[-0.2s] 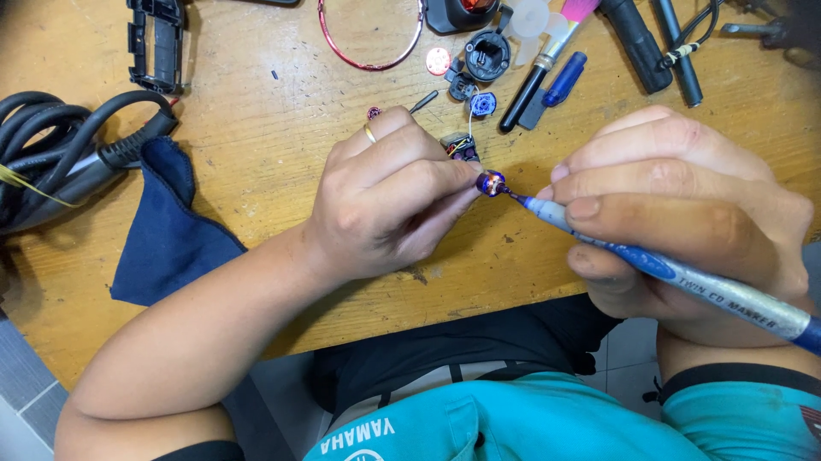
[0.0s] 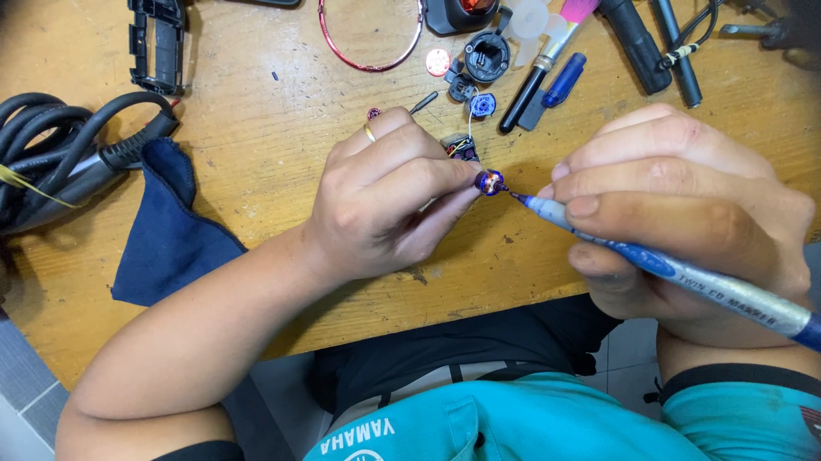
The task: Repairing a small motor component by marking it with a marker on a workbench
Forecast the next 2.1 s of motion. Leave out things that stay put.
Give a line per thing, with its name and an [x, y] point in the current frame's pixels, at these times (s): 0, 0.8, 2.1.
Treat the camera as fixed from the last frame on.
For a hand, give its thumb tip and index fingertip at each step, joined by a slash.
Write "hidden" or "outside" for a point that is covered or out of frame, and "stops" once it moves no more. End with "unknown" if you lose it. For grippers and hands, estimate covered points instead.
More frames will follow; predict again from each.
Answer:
small purple motor rotor: [489, 182] [477, 160] [497, 165]
blue and grey CD marker: [667, 268] [711, 235] [595, 165]
right hand: [580, 259]/[572, 211] [624, 215]/[629, 171] [507, 174]/[556, 126]

